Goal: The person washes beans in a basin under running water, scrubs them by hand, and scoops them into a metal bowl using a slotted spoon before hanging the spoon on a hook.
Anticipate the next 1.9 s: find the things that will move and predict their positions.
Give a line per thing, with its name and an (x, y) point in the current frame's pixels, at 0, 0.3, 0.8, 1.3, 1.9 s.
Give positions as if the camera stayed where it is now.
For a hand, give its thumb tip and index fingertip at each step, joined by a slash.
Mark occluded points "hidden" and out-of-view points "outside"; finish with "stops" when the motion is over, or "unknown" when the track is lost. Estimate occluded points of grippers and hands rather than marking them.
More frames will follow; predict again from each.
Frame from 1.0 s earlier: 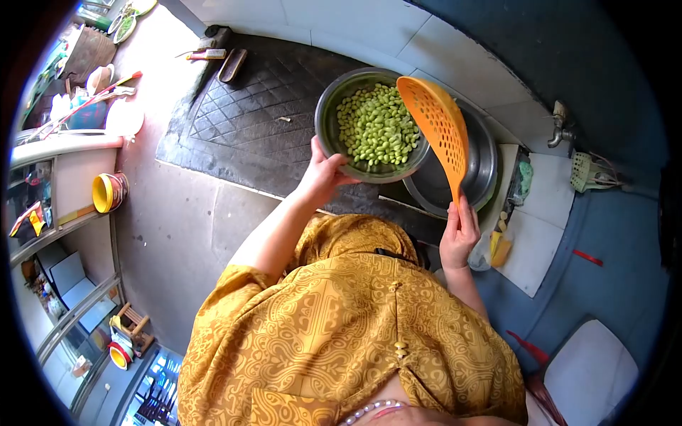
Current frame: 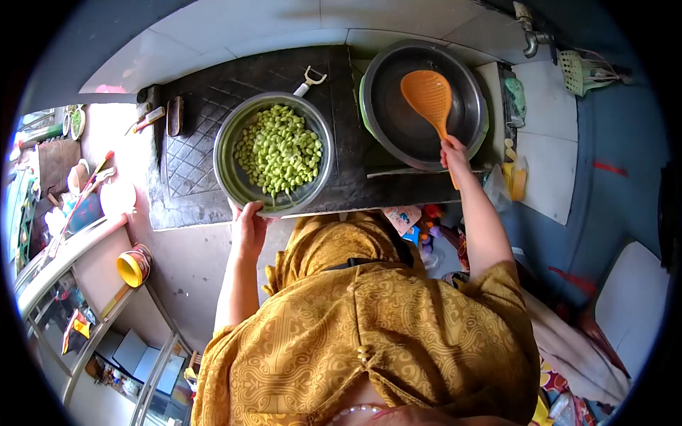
metal bowl of green beans: (274, 153) (274, 162) (291, 150) stops
orange slotted spoon: (433, 108) (417, 100) (461, 97) (481, 136) (640, 148)
left hand: (258, 204)/(244, 183) (267, 215)/(252, 196) (282, 207)/(262, 186) (278, 209)/(257, 184) (279, 214)/(258, 184)
right hand: (442, 139)/(439, 136) (425, 125)/(420, 128) (503, 143)/(492, 133) (511, 160)/(495, 148) unknown

